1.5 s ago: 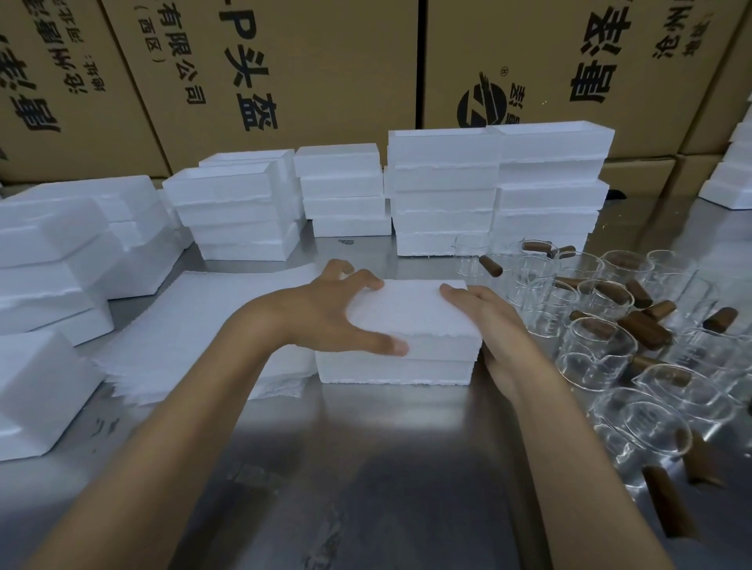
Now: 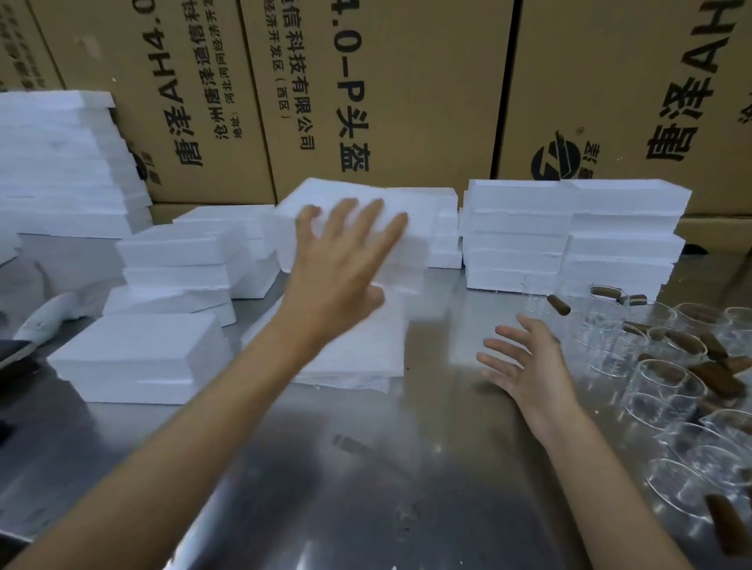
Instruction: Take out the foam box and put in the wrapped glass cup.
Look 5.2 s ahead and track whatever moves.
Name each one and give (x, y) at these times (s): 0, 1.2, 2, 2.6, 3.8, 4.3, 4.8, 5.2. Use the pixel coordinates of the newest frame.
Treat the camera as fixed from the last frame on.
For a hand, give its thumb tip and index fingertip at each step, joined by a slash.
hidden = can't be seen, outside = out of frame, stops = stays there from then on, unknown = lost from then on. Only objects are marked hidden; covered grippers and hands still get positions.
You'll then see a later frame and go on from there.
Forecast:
closed white foam box: (353, 235) (236, 190) stops
white foam tray: (329, 215) (329, 215) (344, 212) (483, 295) (465, 343) stops
glass cup with wooden handle: (541, 296) (541, 296) (541, 296) (541, 296) (529, 309) (420, 280) (442, 268) (460, 261)
bubble wrap sheet: (347, 347) (347, 347) (347, 347) (347, 347) (322, 322) (378, 290) (414, 255) (444, 261)
left hand: (365, 286)/(388, 216) (241, 209)/(243, 161) (338, 218)/(343, 205) (499, 315)/(506, 298) (364, 316)/(370, 325) (360, 287)/(376, 292) (459, 298)/(467, 312) (407, 259)/(397, 247)
right hand: (518, 317)/(495, 330) (506, 319)/(487, 329) (513, 320)/(493, 328) (555, 317)/(536, 322) (540, 302)/(543, 311) (452, 288)/(439, 307) (475, 311)/(462, 325) (492, 306)/(483, 315)

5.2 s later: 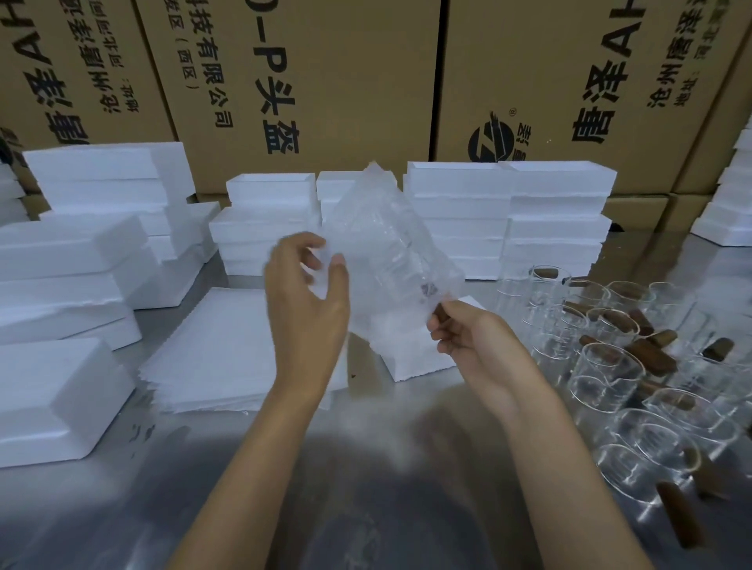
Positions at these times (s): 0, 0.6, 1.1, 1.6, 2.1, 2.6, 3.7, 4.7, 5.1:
white foam tray: (417, 350) (417, 350) (417, 350) (417, 350) (417, 350) (417, 350) (417, 350) (443, 354) (441, 357)
glass cup with wooden handle: (402, 253) (386, 264) (320, 279) (386, 315) (435, 363) (421, 366) (420, 359) (414, 338) (411, 335)
bubble wrap sheet: (382, 259) (413, 284) (346, 264) (414, 275) (439, 328) (427, 342) (423, 357) (418, 336) (414, 334)
left hand: (340, 255)/(327, 242) (395, 279)/(388, 255) (333, 262)/(321, 248) (404, 297)/(399, 276) (456, 378)/(444, 330) (413, 352)/(414, 318) (448, 378)/(406, 375) (421, 344)/(425, 310) (417, 336)/(412, 303)
right hand: (439, 301)/(430, 313) (400, 311)/(381, 308) (449, 268)/(414, 305) (449, 281)/(443, 289) (456, 298)/(459, 321) (440, 317)/(450, 304) (466, 307)/(444, 310) (473, 344)/(479, 367) (477, 349)/(475, 358)

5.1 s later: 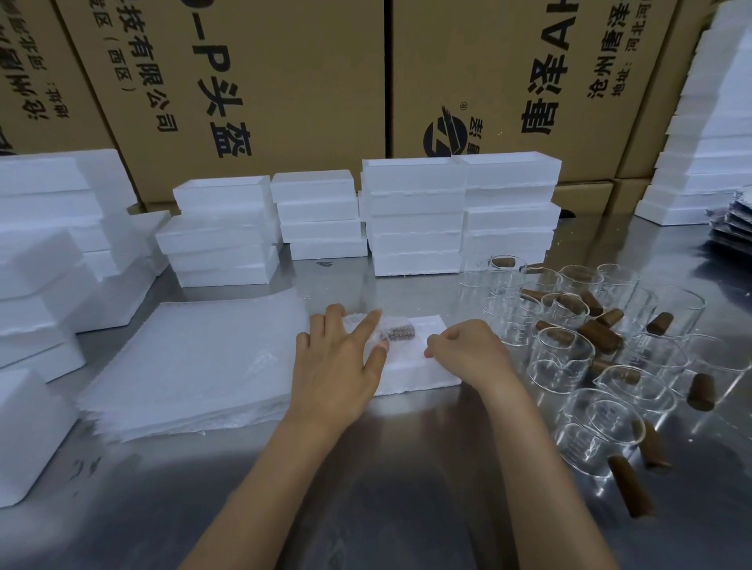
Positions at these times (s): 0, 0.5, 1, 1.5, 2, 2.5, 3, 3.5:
white foam tray: (402, 355) (403, 353) (386, 353) (381, 357) (382, 368) (382, 368) (382, 368) (391, 376)
white foam lid: (414, 175) (414, 175) (414, 175) (413, 175) (355, 208) (375, 312) (382, 321) (389, 328)
left hand: (378, 336)/(372, 303) (390, 340)/(379, 287) (389, 212)/(375, 159) (374, 194)/(370, 165) (343, 212)/(317, 174) (316, 280)/(322, 278) (334, 302)/(325, 280) (333, 312)/(335, 292)
right hand: (439, 343)/(439, 352) (440, 333)/(434, 345) (462, 320)/(446, 324) (458, 314)/(442, 313) (464, 315)/(457, 319) (429, 283)/(429, 280) (437, 296)/(448, 310) (433, 303)/(450, 322)

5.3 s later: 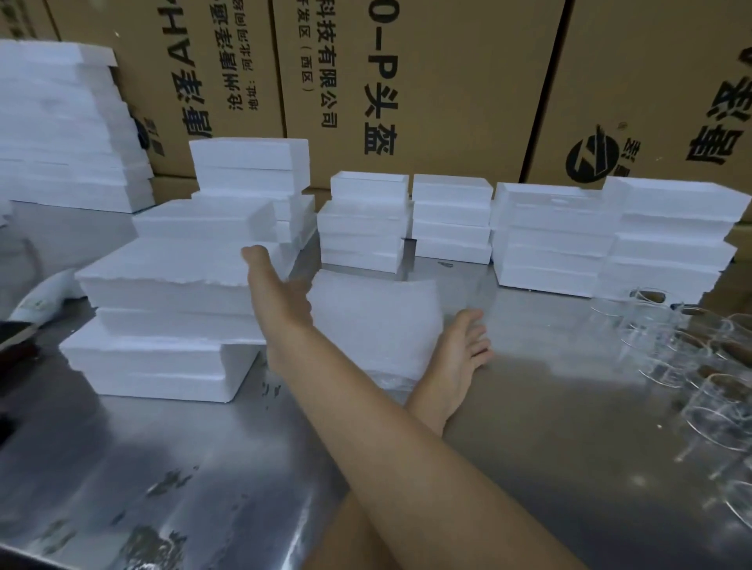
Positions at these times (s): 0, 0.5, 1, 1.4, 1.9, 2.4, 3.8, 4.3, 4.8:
white foam tray: (182, 323) (204, 311) stops
white foam lid: (176, 276) (213, 268) stops
white foam tray: (555, 212) (555, 212) (555, 212) (564, 208) (565, 208) (587, 329) (623, 382) stops
glass cup with wooden handle: (611, 301) (611, 301) (611, 301) (611, 301) (611, 301) hidden (573, 338) (468, 319) (503, 283)
bubble wrap sheet: (374, 323) (374, 323) (374, 323) (374, 323) (374, 323) (374, 323) (378, 320) (479, 308) (544, 267)
right hand: (245, 247)/(286, 269) (455, 275)/(457, 269) (543, 344)/(542, 341) (560, 340)/(558, 332) (571, 335)/(567, 332) (629, 304)/(621, 310) (620, 349)/(614, 363) (538, 317)/(528, 321) (568, 322)/(550, 323)

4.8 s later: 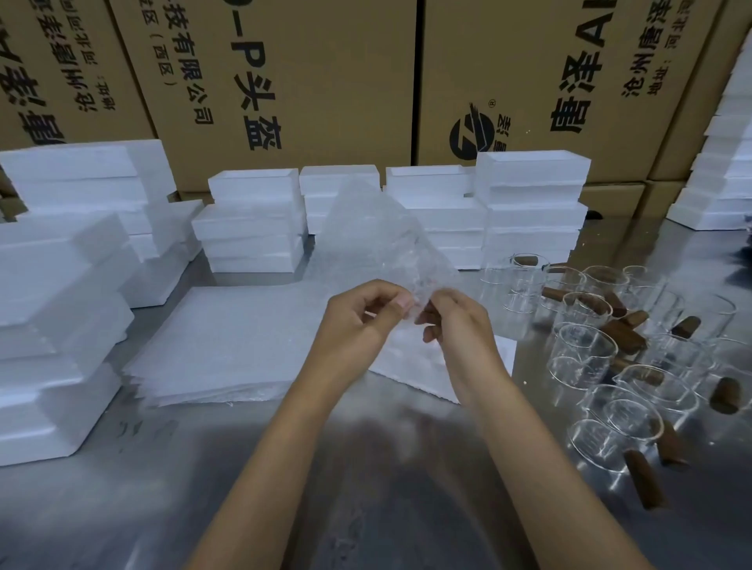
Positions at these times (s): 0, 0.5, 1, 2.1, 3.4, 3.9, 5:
glass cup with wooden handle: (394, 268) (391, 264) (371, 290) (381, 313) (375, 375) (384, 375) (390, 374)
bubble wrap sheet: (376, 253) (390, 280) (404, 303) (412, 276) (379, 352) (387, 376) (393, 373)
left hand: (404, 297)/(413, 308) (327, 251)/(292, 229) (372, 269)/(360, 262) (393, 307)/(393, 290) (381, 357)/(381, 337) (385, 361)/(384, 372) (410, 376)/(391, 370)
right hand: (431, 300)/(413, 304) (421, 301)/(401, 294) (398, 324)/(392, 313) (415, 292)/(420, 303) (382, 351)/(383, 354) (416, 309)/(400, 318) (424, 314)/(406, 320)

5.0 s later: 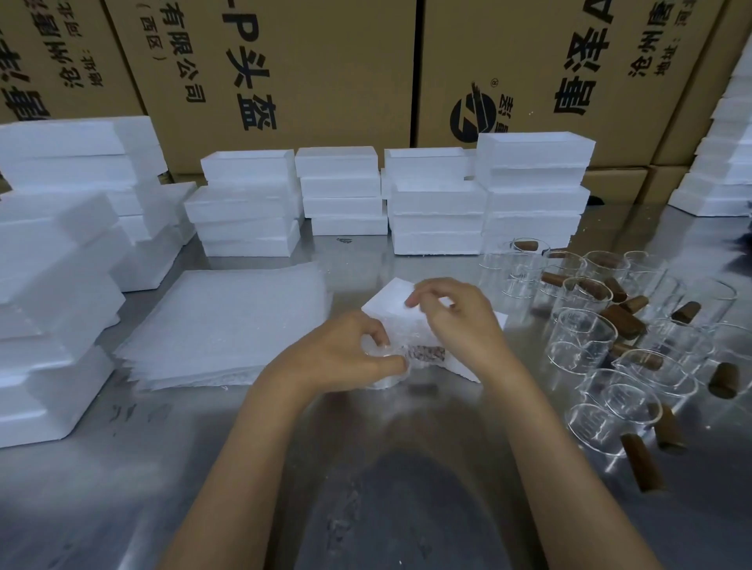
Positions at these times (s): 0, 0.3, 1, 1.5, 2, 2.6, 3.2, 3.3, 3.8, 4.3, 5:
white foam tray: (417, 326) (428, 333) (418, 353) (416, 339) (412, 339) (413, 339) (415, 355) (415, 355) (417, 354) (419, 351) (428, 322)
glass cup with wooden handle: (388, 358) (364, 303) (389, 321) (391, 314) (391, 314) (391, 314) hidden hidden hidden hidden hidden
bubble wrap sheet: (390, 357) (368, 300) (393, 319) (393, 310) (393, 310) (393, 310) hidden hidden hidden hidden hidden
white foam lid: (438, 197) (438, 197) (438, 197) (438, 197) (445, 199) (385, 165) (417, 301) (417, 303) (418, 306) (422, 302) (430, 273)
left hand: (408, 360)/(388, 355) (382, 313)/(367, 300) (393, 326)/(403, 290) (400, 255)/(393, 226) (403, 223)/(405, 199) (347, 163)/(333, 144) (373, 255)/(374, 269) (376, 260)/(375, 276) (372, 267)/(371, 278) (385, 285)/(378, 272) (379, 253)/(368, 236)
right hand: (422, 298)/(404, 304) (451, 324)/(452, 301) (457, 334)/(424, 304) (470, 296)/(455, 292) (474, 296)/(460, 293) (470, 297)/(459, 295) (500, 272)/(479, 286) (503, 264)/(473, 280) (455, 279)/(458, 291) (464, 271)/(465, 292) (475, 251)/(479, 264)

